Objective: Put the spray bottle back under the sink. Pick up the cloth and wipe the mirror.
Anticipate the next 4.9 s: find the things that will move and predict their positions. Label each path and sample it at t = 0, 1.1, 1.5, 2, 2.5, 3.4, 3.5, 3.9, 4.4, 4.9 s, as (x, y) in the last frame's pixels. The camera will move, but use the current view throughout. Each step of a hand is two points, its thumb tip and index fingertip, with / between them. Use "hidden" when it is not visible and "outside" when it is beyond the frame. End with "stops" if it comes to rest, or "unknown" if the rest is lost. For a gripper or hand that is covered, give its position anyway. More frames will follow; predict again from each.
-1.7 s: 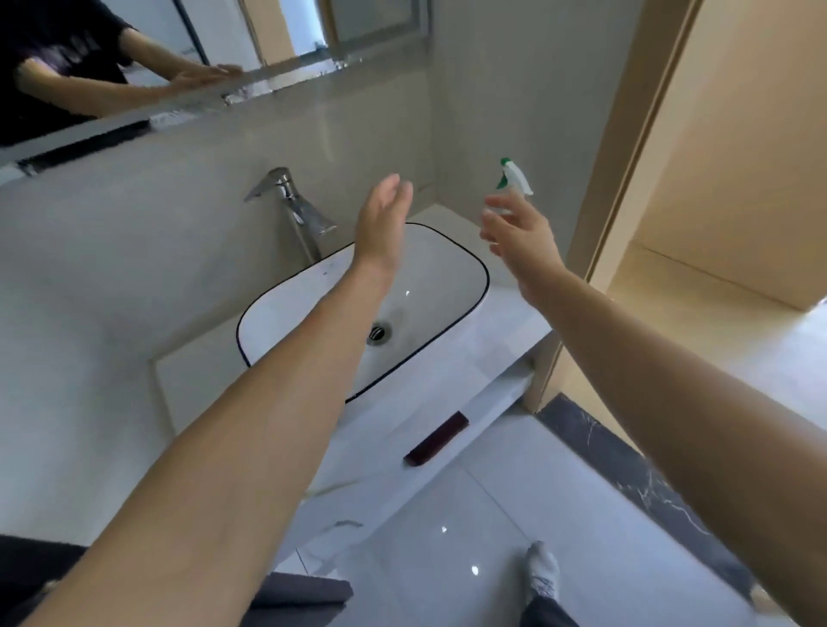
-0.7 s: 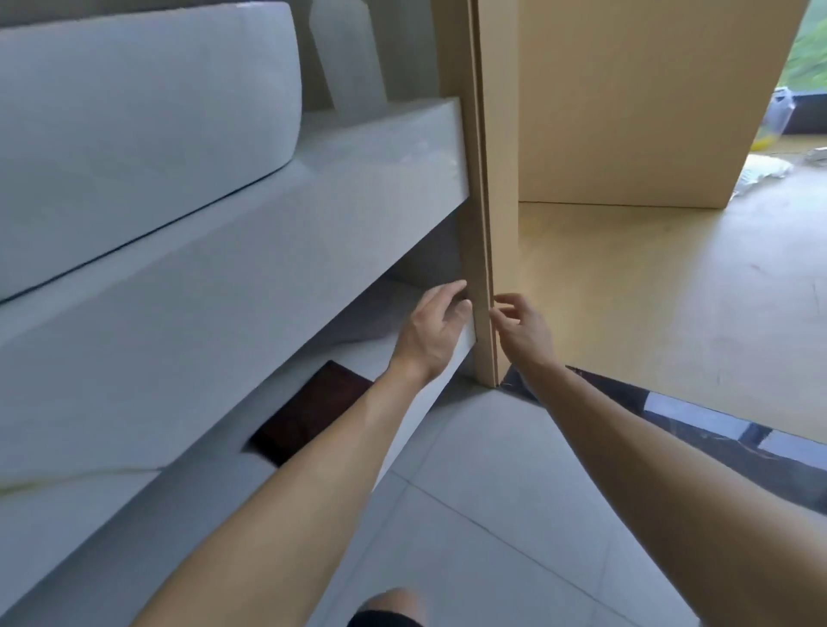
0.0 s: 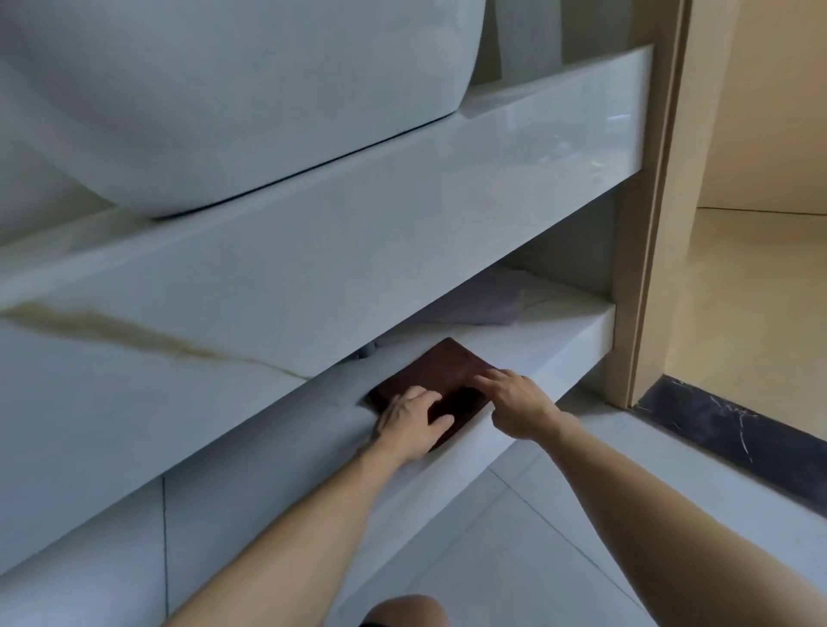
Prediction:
folded dark brown cloth: (433, 388) (472, 395) (562, 324) outside hidden outside outside outside outside hidden
left hand: (449, 416)/(436, 394) (440, 400)/(444, 394) (499, 303)/(510, 300) outside unknown
right hand: (504, 404)/(464, 378) (498, 382)/(504, 381) (598, 275)/(586, 275) outside outside outside outside outside unknown

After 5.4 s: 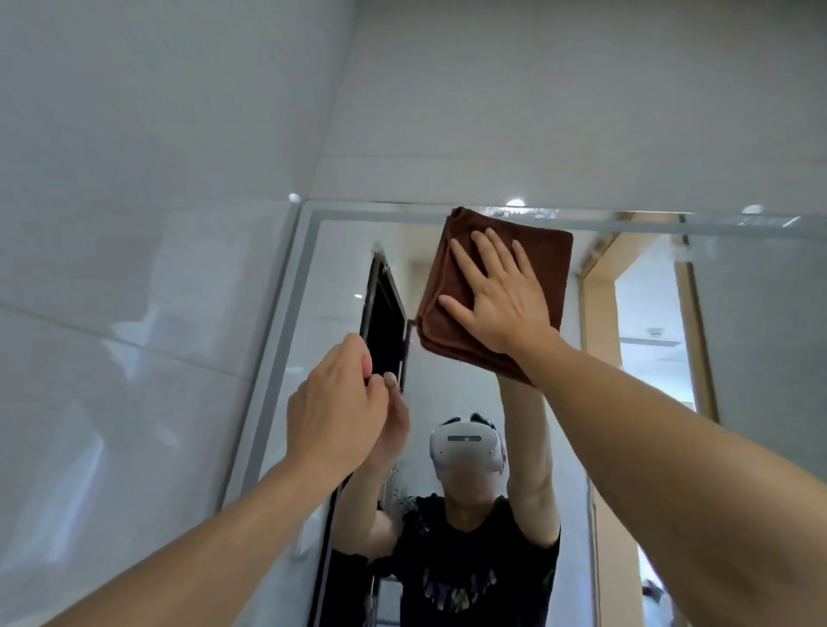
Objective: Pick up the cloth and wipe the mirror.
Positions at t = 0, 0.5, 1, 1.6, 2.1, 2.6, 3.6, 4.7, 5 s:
folded dark brown cloth: (496, 292) (426, 272) (460, 286) (481, 256) (341, 249) (384, 301) (365, 434) (309, 478) (438, 522)
left hand: (369, 366)/(364, 373) (320, 367)/(314, 373) (363, 306)/(362, 286) (346, 318)/(343, 302) (265, 316)/(266, 320) (283, 319)/(288, 314) (270, 375)/(274, 380) (198, 402)/(216, 359) (274, 462)/(288, 411)
right hand: (444, 293)/(459, 240) (368, 267)/(388, 224) (403, 290)/(413, 243) (424, 251)/(438, 208) (281, 253)/(291, 210) (320, 313)/(332, 264) (293, 447)/(312, 381) (233, 506)/(250, 434) (369, 553)/(372, 475)

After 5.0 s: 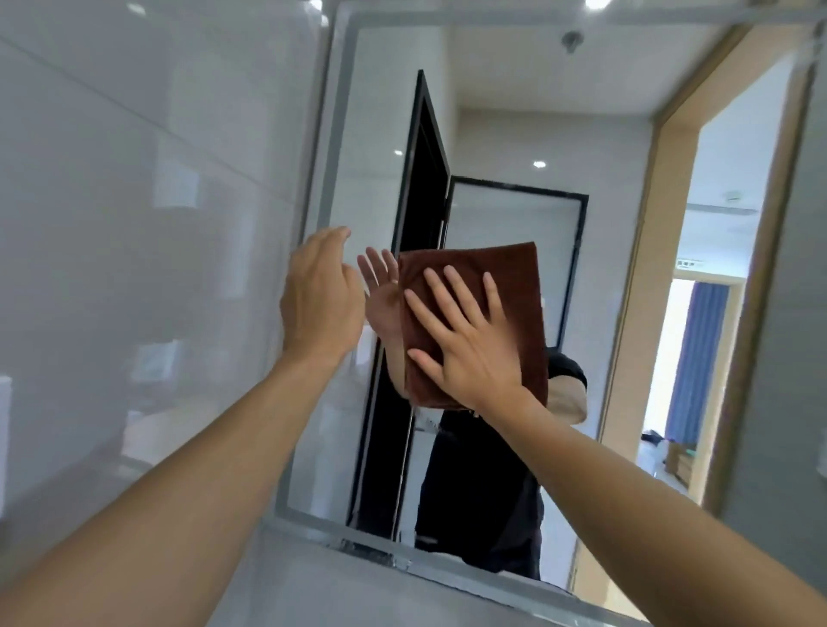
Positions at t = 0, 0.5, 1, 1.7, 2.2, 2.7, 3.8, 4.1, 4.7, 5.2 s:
folded dark brown cloth: (473, 327) (473, 269) (341, 348) (569, 429) (373, 436) (338, 500) (647, 474) (635, 264) (620, 223) (699, 66)
left hand: (334, 264)/(342, 225) (294, 243)/(295, 197) (263, 245)/(267, 198) (358, 320)/(361, 290) (306, 342)/(309, 312) (307, 364)/(308, 335) (535, 361)/(537, 361) (583, 258)/(587, 246) (668, 232)/(663, 187) (765, 65)/(747, 0)
right hand: (414, 345)/(417, 289) (404, 269)/(428, 217) (282, 355)/(294, 302) (500, 436)/(509, 379) (323, 448)/(328, 392) (295, 524)/(296, 469) (575, 459)/(598, 407) (584, 244)/(598, 194) (763, 198)/(744, 117) outside

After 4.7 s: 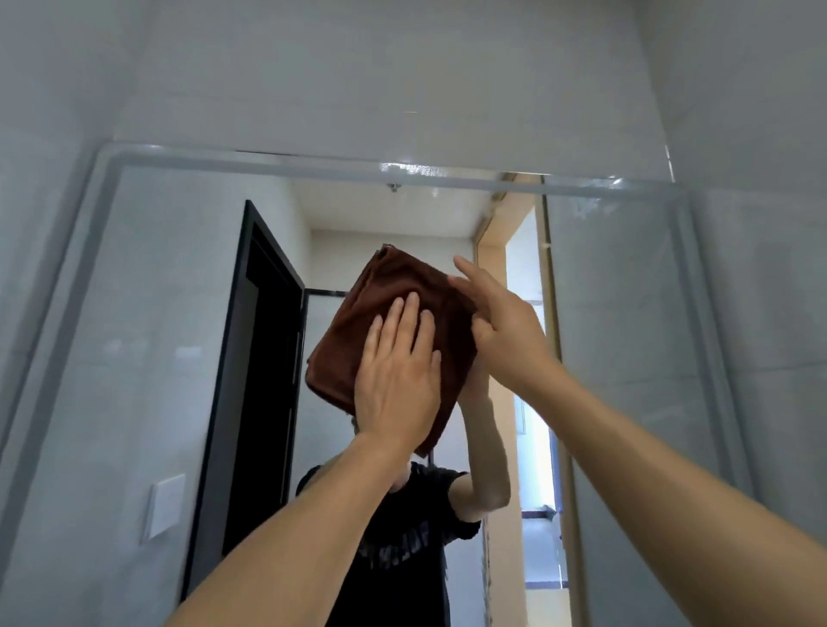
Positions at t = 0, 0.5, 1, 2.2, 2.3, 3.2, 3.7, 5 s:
folded dark brown cloth: (393, 344) (434, 216) (574, 302) (657, 366) (648, 400) (678, 605) (578, 366) outside
left hand: (432, 350)/(422, 310) (475, 218)/(454, 174) (627, 324)/(633, 284) (736, 412)/(724, 358) (720, 451)/(726, 396) outside/(743, 595) (650, 385)/(626, 330) outside
right hand: (484, 321)/(455, 258) (593, 305)/(578, 257) (683, 319)/(656, 274) (801, 357)/(754, 304) (811, 366)/(760, 313) outside outside/(788, 448) outside

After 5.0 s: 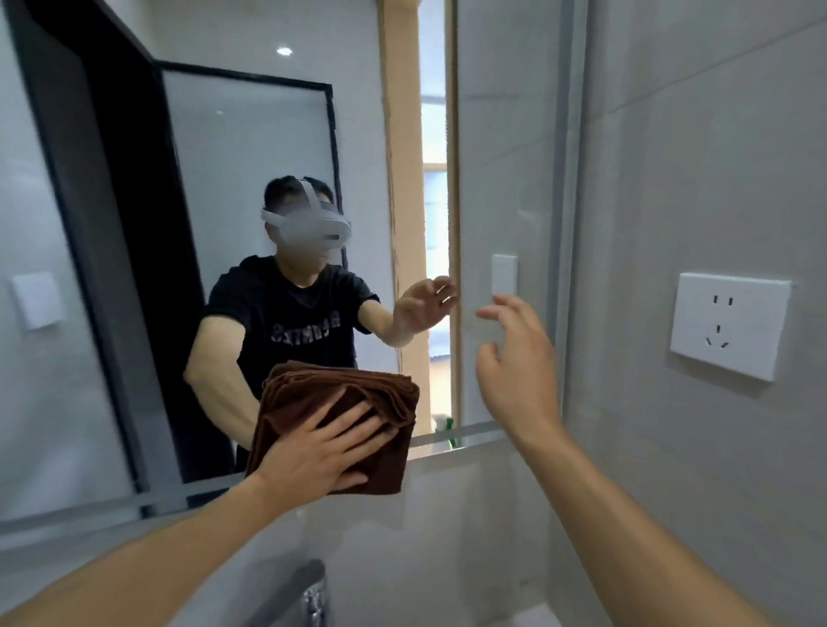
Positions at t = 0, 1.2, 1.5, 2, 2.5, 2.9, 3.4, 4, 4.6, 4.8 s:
folded dark brown cloth: (335, 428) (501, 309) (501, 313) (443, 268) (244, 247) (422, 133) (448, 94) outside outside outside
left hand: (363, 469)/(387, 416) (530, 319)/(553, 282) (518, 268)/(546, 245) (384, 159)/(417, 132) (93, 82)/(97, 23) (252, 101)/(252, 50) (202, 79)/(197, 29) outside (322, 2)/outside outside
right hand: (500, 345)/(479, 312) (542, 348)/(543, 314) (493, 298)/(541, 277) (403, 237)/(447, 209) (178, 247)/(181, 184) (374, 116)/(395, 54) (397, 51)/(435, 8) outside outside outside

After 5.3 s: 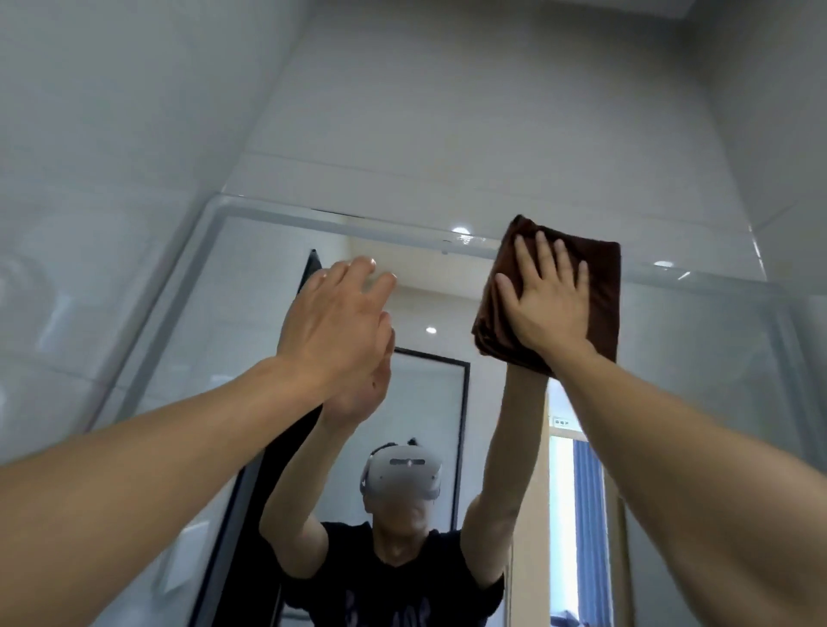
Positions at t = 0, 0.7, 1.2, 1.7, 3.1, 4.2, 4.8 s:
folded dark brown cloth: (549, 297) (262, 266) (268, 298) (547, 359) (164, 460) (577, 587) outside
left hand: (377, 313)/(381, 290) (154, 172)/(183, 156) (176, 257)/(196, 235) (274, 341)/(281, 315) (19, 410)/(54, 361) (241, 538)/(259, 476) outside/(25, 480)
right hand: (503, 276)/(524, 239) (188, 244)/(215, 205) (200, 280)/(229, 236) (495, 339)/(513, 295) (70, 462)/(103, 395) (503, 557)/(539, 484) outside/(40, 568)

